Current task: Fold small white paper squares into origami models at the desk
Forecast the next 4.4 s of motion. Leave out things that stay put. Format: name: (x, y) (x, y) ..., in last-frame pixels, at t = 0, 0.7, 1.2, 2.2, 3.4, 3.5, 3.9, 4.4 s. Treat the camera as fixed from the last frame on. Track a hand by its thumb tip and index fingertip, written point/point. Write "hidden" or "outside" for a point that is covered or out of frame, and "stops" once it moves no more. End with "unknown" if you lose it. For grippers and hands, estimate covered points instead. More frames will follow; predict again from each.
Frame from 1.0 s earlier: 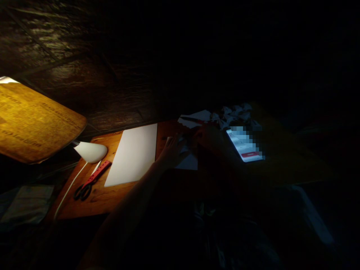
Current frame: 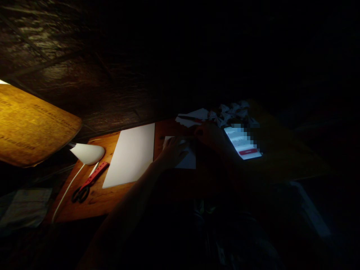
left hand: (186, 152)/(190, 145) (185, 152)/(186, 145) (179, 144)/(178, 136) (180, 146)/(182, 141) (170, 140)/(170, 139) (170, 140)/(169, 139) (183, 149)/(179, 138) (180, 146)/(179, 136)
right hand: (196, 135)/(194, 135) (191, 137)/(188, 137) (188, 142)/(187, 140) (186, 141)/(185, 140) (191, 136)/(190, 136) (192, 136)/(191, 136) (191, 137)/(190, 140) (185, 148)/(185, 137)

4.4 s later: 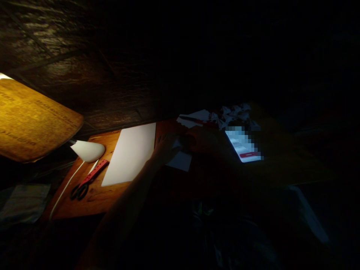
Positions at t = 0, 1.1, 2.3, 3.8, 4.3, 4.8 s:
small white folded paper: (178, 155) (177, 136) (174, 130) stops
left hand: (180, 147)/(180, 136) (163, 131)/(159, 121) (175, 139)/(170, 135) unknown
right hand: (186, 148)/(185, 137) (191, 126)/(191, 128) (188, 128)/(187, 126) (182, 131)/(184, 131) (179, 134)/(184, 135) (179, 137)/(186, 138)

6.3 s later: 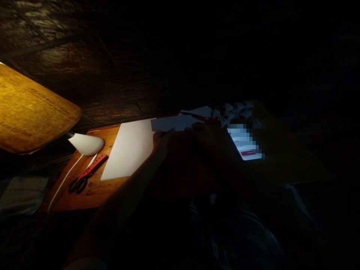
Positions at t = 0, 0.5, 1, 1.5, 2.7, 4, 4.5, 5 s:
small white folded paper: (172, 124) (173, 121) (176, 119) (176, 126) (176, 128) (176, 141) (177, 143) (176, 137)
left hand: (174, 129)/(171, 131) (166, 122)/(162, 132) (157, 119)/(155, 129) (179, 135)/(176, 132) (180, 136)/(180, 137) (181, 136)/(175, 138) (183, 138)/(177, 141) (172, 130)/(167, 132)
right hand: (180, 127)/(193, 135) (180, 129)/(191, 135) (186, 125)/(193, 132) (184, 126)/(193, 136) (185, 135)/(182, 136) (185, 138)/(184, 139) (183, 138)/(184, 140) (188, 130)/(189, 133)

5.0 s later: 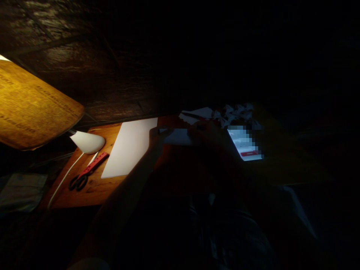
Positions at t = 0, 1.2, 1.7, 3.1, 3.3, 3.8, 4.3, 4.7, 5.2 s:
small white folded paper: (177, 137) (180, 130) (178, 134) (178, 131) (178, 129) (179, 129) (182, 123) (178, 130) (179, 136)
left hand: (174, 130)/(168, 131) (162, 118)/(161, 133) (170, 128)/(170, 127) (169, 129)/(169, 131) (165, 126)/(165, 128) (163, 123)/(161, 126) (169, 123)/(166, 128) (165, 122)/(165, 127) (178, 134)/(177, 133)
right hand: (189, 130)/(189, 133) (198, 120)/(202, 124) (191, 127)/(192, 128) (194, 122)/(194, 125) (196, 120)/(196, 123) (197, 119)/(198, 123) (199, 116)/(202, 121) (192, 123)/(195, 124) (192, 121)/(195, 125)

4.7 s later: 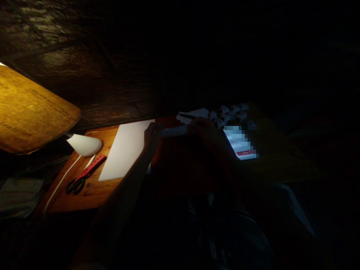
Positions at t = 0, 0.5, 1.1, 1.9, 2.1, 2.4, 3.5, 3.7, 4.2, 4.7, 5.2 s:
small white folded paper: (175, 131) (176, 137) (176, 127) (178, 129) (181, 131) (178, 134) (174, 149) (172, 152) (174, 153) (175, 151) (172, 148)
left hand: (162, 123)/(162, 129) (175, 135)/(175, 135) (165, 128)/(165, 129) (170, 128)/(164, 122) (164, 125)/(166, 128) (171, 131)/(168, 130) (167, 136)/(171, 126) (173, 140)/(179, 133) (175, 147)/(183, 138) (178, 149)/(186, 135) (170, 148)/(185, 140)
right hand: (189, 124)/(191, 125) (189, 122)/(192, 126) (188, 120)/(194, 121) (183, 125)/(188, 130) (187, 123)/(190, 129) (183, 126)/(187, 130) (190, 136)/(184, 134) (186, 138)/(180, 135) (203, 124)/(203, 119) stops

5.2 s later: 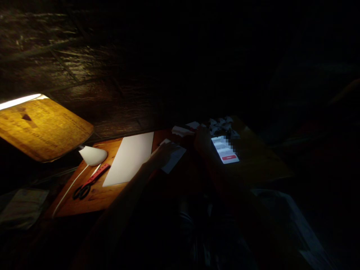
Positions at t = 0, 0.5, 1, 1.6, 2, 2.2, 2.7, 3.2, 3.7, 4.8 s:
knife with red handle: (192, 130) (189, 133) hidden hidden hidden hidden hidden (183, 157) (182, 155) (181, 152)
left hand: (167, 156)/(181, 149) (168, 149)/(168, 141) (169, 150)/(168, 141) (176, 156)/(172, 144) (179, 158)/(173, 144) stops
right hand: (194, 135)/(195, 130) (194, 134)/(195, 134) (207, 161)/(203, 159) (200, 163)/(198, 161) (195, 168)/(193, 166) (192, 168)/(191, 166) (194, 166)/(195, 167) (189, 164)/(189, 163) (187, 162)/(189, 162) (185, 152)/(186, 151)

